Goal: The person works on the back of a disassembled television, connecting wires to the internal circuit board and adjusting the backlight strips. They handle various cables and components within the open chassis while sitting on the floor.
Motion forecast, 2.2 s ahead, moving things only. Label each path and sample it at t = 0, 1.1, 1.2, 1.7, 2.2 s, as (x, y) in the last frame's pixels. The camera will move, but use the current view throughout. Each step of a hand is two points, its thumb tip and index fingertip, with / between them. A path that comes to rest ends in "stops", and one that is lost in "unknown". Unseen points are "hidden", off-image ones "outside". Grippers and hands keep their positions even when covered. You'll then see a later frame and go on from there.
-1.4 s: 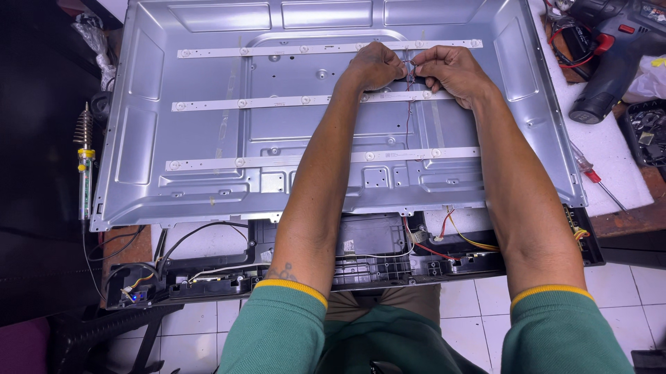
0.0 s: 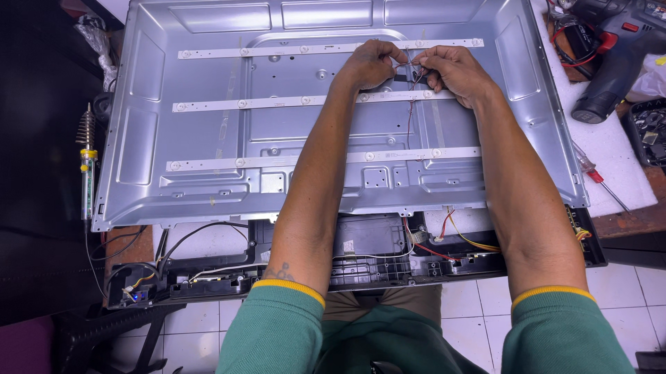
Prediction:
left hand: (387, 62)/(406, 65) (403, 59)/(402, 64) (403, 59)/(401, 64) (402, 63)/(404, 65) (402, 60)/(386, 65)
right hand: (423, 60)/(415, 62) (415, 63)/(410, 65) (416, 63)/(409, 64) (414, 65)/(415, 68) (409, 73)/(413, 72)

